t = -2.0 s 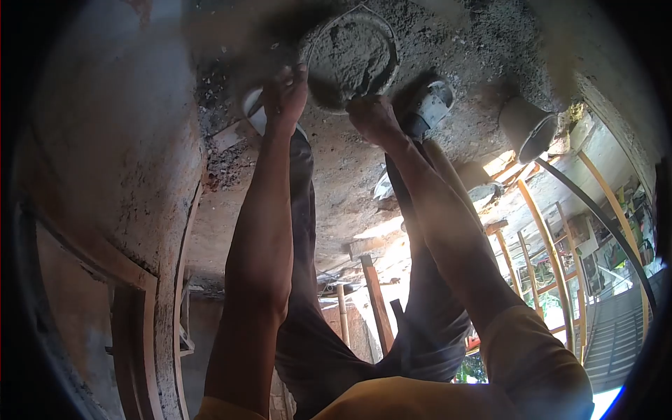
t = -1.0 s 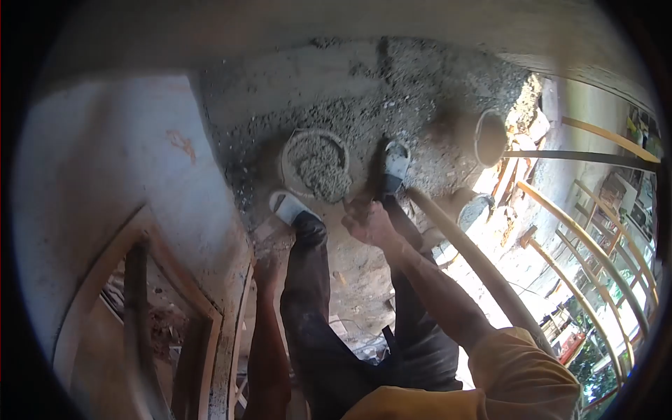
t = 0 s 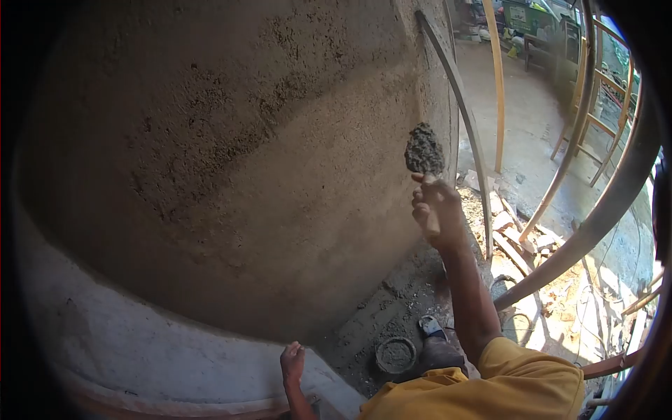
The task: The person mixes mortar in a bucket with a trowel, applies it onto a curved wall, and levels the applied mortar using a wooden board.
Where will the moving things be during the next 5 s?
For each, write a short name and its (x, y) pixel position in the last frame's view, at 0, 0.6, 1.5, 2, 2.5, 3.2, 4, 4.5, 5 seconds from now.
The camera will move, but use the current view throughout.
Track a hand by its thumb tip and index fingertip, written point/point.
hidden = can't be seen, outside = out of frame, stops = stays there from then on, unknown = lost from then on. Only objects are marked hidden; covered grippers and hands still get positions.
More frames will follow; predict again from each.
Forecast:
metal mason's trowel with wooden handle: (425, 166) (316, 110) (415, 340) (402, 351) (361, 315) (388, 65) (395, 345) (367, 344) (417, 163)
left hand: (301, 348)/(296, 343) (325, 371)/(324, 370) outside outside outside (342, 412)/(344, 411) (405, 412)/(398, 419) (393, 412)/(385, 416) (350, 407)/(348, 405)
right hand: (430, 181)/(418, 175) (342, 151)/(341, 145) (422, 343)/(430, 342) (403, 359)/(406, 358) (373, 322)/(371, 327) (359, 106)/(360, 104) (400, 353)/(404, 351) (377, 350)/(378, 354) (350, 199)/(361, 185)

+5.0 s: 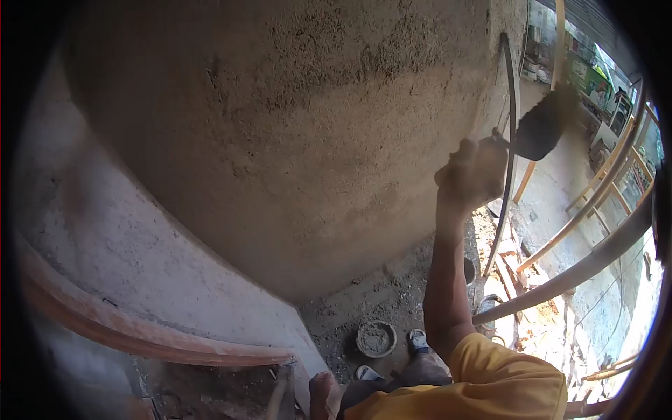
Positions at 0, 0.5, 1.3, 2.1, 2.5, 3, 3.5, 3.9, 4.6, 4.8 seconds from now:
metal mason's trowel with wooden handle: (528, 134) (322, 277) (374, 340) (338, 211) (382, 131) (393, 273) (378, 334) (357, 299) (335, 127) (415, 49)
left hand: (332, 376)/(329, 373) (345, 382)/(343, 383) (376, 397)/(370, 403) (348, 401)/(352, 401) (361, 392)/(359, 389) (395, 409)/(393, 408) (381, 399)/(375, 408) (395, 392)/(381, 398) (383, 397)/(387, 396) (416, 406)/(419, 407)
right hand: (471, 142)/(478, 136) (342, 305)/(341, 297) (380, 348)/(382, 347) (374, 207)/(376, 202) (425, 114)/(410, 117) (413, 275)/(415, 273) (380, 344)/(382, 343) (373, 305)/(375, 304) (355, 133)/(346, 146) (436, 70)/(431, 74)

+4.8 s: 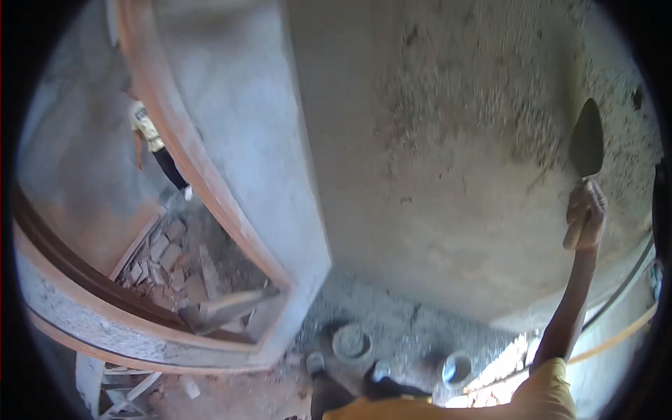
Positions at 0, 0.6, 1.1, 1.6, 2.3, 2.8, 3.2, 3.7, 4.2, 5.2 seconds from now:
metal mason's trowel with wooden handle: (586, 157) (360, 353) (355, 340) (374, 215) (341, 309) (370, 361) (361, 342) (365, 357) (373, 347) (334, 363)
round bucket of mortar: (352, 342) (352, 342) (352, 342) (352, 342) (352, 342) (352, 342) (352, 342) (354, 340) (354, 340) (336, 341)
left hand: (304, 408)/(305, 410) (307, 383)/(297, 381) (304, 376)/(293, 376) (282, 371)/(286, 374) (276, 377)/(277, 377) (311, 373)/(311, 376) (335, 339)/(330, 335) (333, 340)/(325, 337) (344, 338)/(339, 338) (316, 352)/(315, 348)
right hand: (588, 193)/(582, 194) (364, 361)/(367, 362) (355, 348)/(359, 351) (389, 241)/(392, 231) (339, 308)/(335, 309) (372, 368)/(375, 367) (356, 351)/(357, 349) (375, 349)/(375, 346) (379, 357)/(379, 354) (337, 367)/(335, 366)

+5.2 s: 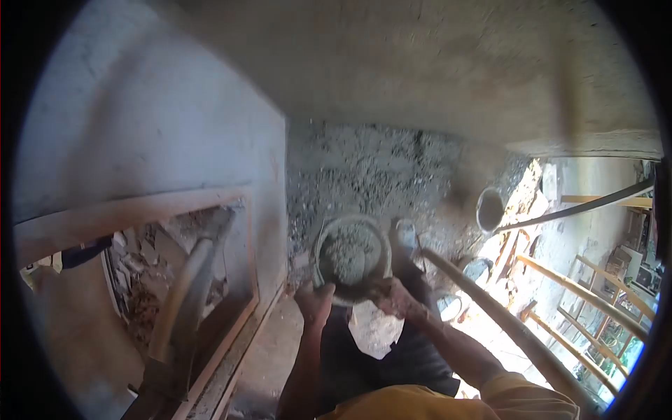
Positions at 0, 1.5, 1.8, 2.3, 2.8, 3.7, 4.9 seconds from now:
metal mason's trowel with wooden handle: (362, 289) (353, 279) (387, 360) hidden (431, 329) hidden (532, 296)
round bucket of mortar: (351, 258) (321, 334) (369, 321) (306, 313) (288, 334) (286, 287) (530, 307)
left hand: (330, 287)/(325, 279) (288, 341)/(277, 328) (309, 330)/(300, 322) (257, 315)/(262, 321) (261, 345)/(245, 335) (244, 286)/(231, 267) (499, 300)/(495, 283)
right hand: (370, 294)/(366, 292) (367, 320)/(364, 310) (396, 382)/(377, 382) unknown

